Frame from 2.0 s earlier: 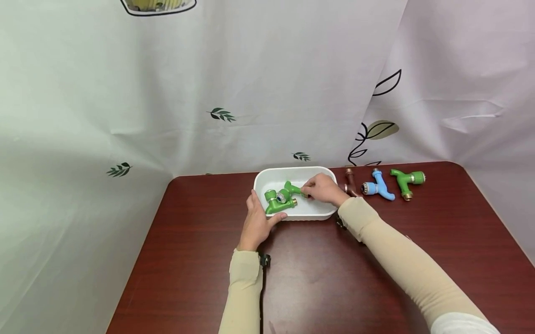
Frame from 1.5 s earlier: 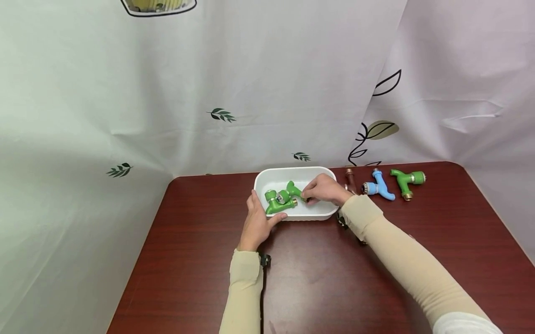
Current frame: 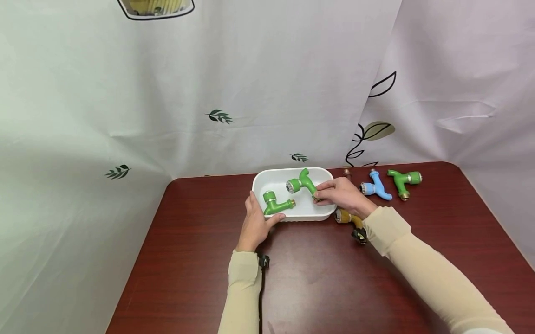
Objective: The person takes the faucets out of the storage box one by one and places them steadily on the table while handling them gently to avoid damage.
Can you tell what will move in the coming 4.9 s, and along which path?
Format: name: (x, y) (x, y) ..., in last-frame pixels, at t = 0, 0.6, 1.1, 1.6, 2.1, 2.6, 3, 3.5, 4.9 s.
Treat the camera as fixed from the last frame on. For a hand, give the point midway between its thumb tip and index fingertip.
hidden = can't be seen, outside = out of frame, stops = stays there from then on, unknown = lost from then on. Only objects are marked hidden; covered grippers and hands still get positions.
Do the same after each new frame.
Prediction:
green faucet: (303, 183) (318, 180) (336, 177) (353, 179) (365, 185) (371, 193) (375, 200) (380, 207) (383, 215)
right hand: (312, 194) (328, 193) (346, 191) (364, 195) (375, 202) (382, 212) (386, 218) (391, 225) (394, 233)

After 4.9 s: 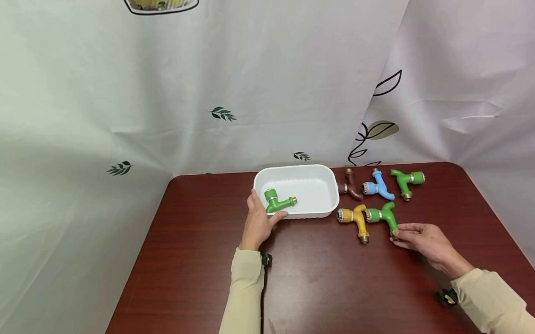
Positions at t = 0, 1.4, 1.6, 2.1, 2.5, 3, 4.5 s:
right hand: (396, 233) (394, 234) (395, 233) (396, 233) (396, 223) (386, 212) (333, 196)

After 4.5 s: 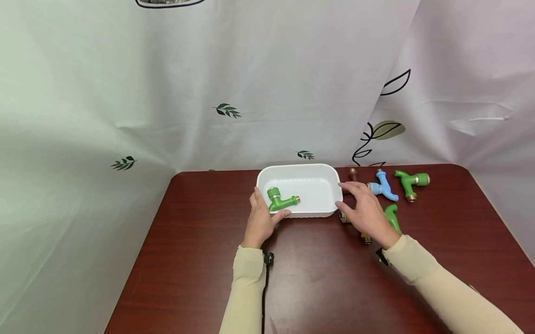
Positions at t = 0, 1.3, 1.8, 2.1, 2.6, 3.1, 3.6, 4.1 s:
right hand: (337, 195) (299, 195) (293, 196) (289, 197) (289, 200) stops

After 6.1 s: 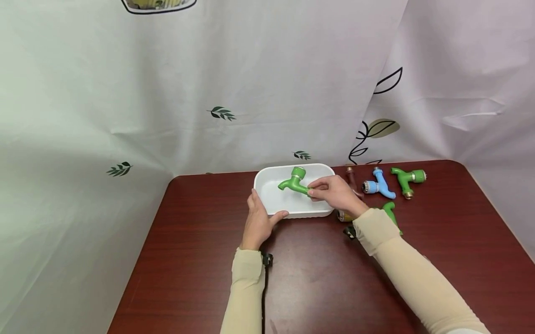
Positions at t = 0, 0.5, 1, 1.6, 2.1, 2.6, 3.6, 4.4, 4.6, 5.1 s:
green faucet: (295, 183) (304, 180) (316, 178) (333, 179) (352, 182) (370, 186) (404, 199) (415, 209) stops
right hand: (306, 192) (315, 191) (328, 190) (345, 193) (364, 197) (382, 203) (412, 219) (422, 228) stops

